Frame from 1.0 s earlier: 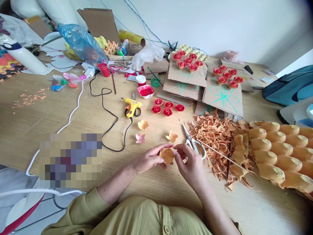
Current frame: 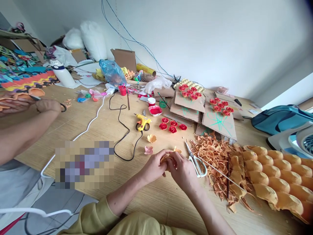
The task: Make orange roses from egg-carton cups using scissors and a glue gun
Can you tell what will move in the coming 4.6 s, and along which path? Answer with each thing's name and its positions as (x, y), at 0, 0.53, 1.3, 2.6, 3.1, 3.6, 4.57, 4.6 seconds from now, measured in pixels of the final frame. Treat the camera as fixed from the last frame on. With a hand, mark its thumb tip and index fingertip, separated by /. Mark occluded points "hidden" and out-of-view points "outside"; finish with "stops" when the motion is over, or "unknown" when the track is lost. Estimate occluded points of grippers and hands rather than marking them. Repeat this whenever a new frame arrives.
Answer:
orange egg-carton petal cup: (166, 160) (166, 140) (169, 139) stops
yellow glue gun: (143, 121) (142, 121) (148, 120) (203, 163) (197, 159) (196, 160) (200, 160) (200, 160)
left hand: (169, 165)/(174, 154) (141, 129)/(141, 125) (145, 131)/(142, 133) (161, 131)/(163, 131) (155, 139)/(155, 140) (168, 153)/(173, 148) (151, 155)/(153, 149) (151, 155)/(153, 150)
right hand: (171, 158)/(169, 161) (169, 137)/(170, 140) (190, 151)/(187, 164) (208, 179)/(195, 172) (194, 168)/(188, 164) (195, 166)/(188, 163) (199, 166)/(191, 162) (198, 166)/(191, 162)

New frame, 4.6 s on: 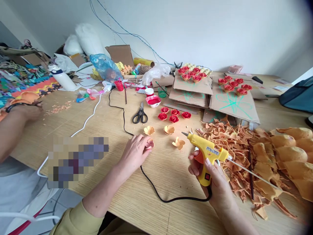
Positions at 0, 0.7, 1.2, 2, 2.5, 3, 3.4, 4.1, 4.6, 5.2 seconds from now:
yellow glue gun: (207, 151) (207, 152) (206, 154) (201, 154) (206, 153) (191, 159) (185, 161) (183, 161) (184, 162) (196, 164)
pink egg-carton petal piece: (150, 144) (184, 163) (184, 166) (185, 170) (181, 160) (177, 163) (172, 165) (172, 164) (172, 165) (176, 163)
left hand: (149, 149)/(151, 143) (183, 169)/(189, 155) (185, 163)/(182, 159) (183, 174)/(185, 168) (179, 163)/(178, 157) (176, 166)/(173, 163) (172, 169)/(173, 166) (172, 170)/(174, 166) (172, 169)/(174, 167) (173, 166)/(176, 163)
right hand: (205, 158)/(195, 154) (191, 160)/(190, 159) (189, 160)/(192, 159) (185, 162)/(189, 160) (190, 160)/(191, 156) (183, 168)/(183, 166) (179, 170)/(179, 167) (176, 168)/(177, 169) (177, 171)/(177, 169) (182, 167)/(181, 165)

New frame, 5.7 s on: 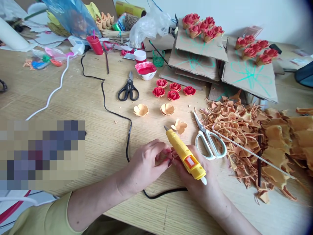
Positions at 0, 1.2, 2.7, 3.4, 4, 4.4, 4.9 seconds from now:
yellow glue gun: (185, 155) (186, 156) (223, 174) (210, 191) (208, 190) stops
left hand: (168, 158)/(167, 159) (167, 161)/(171, 161) (173, 164)/(174, 165) (170, 156)/(173, 156) stops
right hand: (179, 163)/(176, 156) (178, 162)/(178, 162) (204, 182)/(200, 175) (197, 202)/(191, 196) (195, 199)/(192, 199) (194, 197)/(194, 201) (194, 196)/(191, 195)

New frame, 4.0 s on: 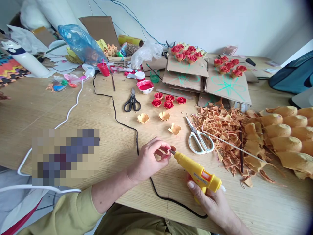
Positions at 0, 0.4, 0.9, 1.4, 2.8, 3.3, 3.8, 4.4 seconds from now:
yellow glue gun: (198, 174) (198, 173) (198, 174) (204, 170) (188, 141) stops
right hand: (188, 180)/(187, 183) (187, 179)/(188, 185) (187, 179)/(187, 181) (194, 179)/(189, 181) (174, 150)/(177, 145) (174, 151)/(177, 147) (174, 151)/(177, 147) (172, 152)/(176, 148)

